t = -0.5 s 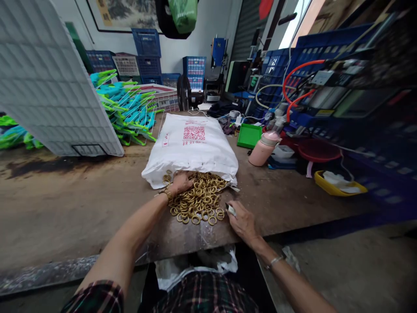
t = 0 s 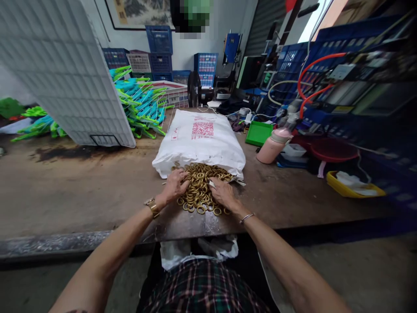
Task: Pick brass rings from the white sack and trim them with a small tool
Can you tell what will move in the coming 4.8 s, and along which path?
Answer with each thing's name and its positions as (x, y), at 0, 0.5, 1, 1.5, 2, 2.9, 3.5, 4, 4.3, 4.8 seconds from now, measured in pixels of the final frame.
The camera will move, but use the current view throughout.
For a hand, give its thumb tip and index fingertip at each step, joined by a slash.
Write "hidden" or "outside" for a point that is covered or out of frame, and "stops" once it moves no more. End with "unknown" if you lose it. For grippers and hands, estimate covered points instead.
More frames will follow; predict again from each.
small white-handled trimming tool: (212, 183) (242, 199) (232, 210) (220, 219) (213, 221) (209, 227) (225, 216) (221, 213) (222, 215) (214, 220)
brass ring: hidden hidden hidden (207, 221) (203, 225) (204, 221) (214, 239) (200, 238) hidden hidden
brass ring: hidden hidden hidden hidden hidden hidden hidden (211, 211) (214, 216) (204, 219)
left hand: (189, 182)/(190, 177) (197, 225)/(198, 217) (196, 222)/(197, 214) (208, 222)/(207, 224) (208, 230)/(207, 235) (207, 223)/(205, 229) (213, 240)/(215, 250) (204, 226)/(204, 232) (207, 221)/(206, 220) (207, 223)/(206, 229)
right hand: (211, 186)/(208, 182) (236, 197)/(234, 197) (232, 212)/(232, 209) (211, 218)/(211, 219) (206, 220)/(208, 229) (212, 229)/(207, 228) (225, 218)/(222, 214) (220, 214)/(221, 210) (216, 213)/(216, 215) (206, 216)/(207, 223)

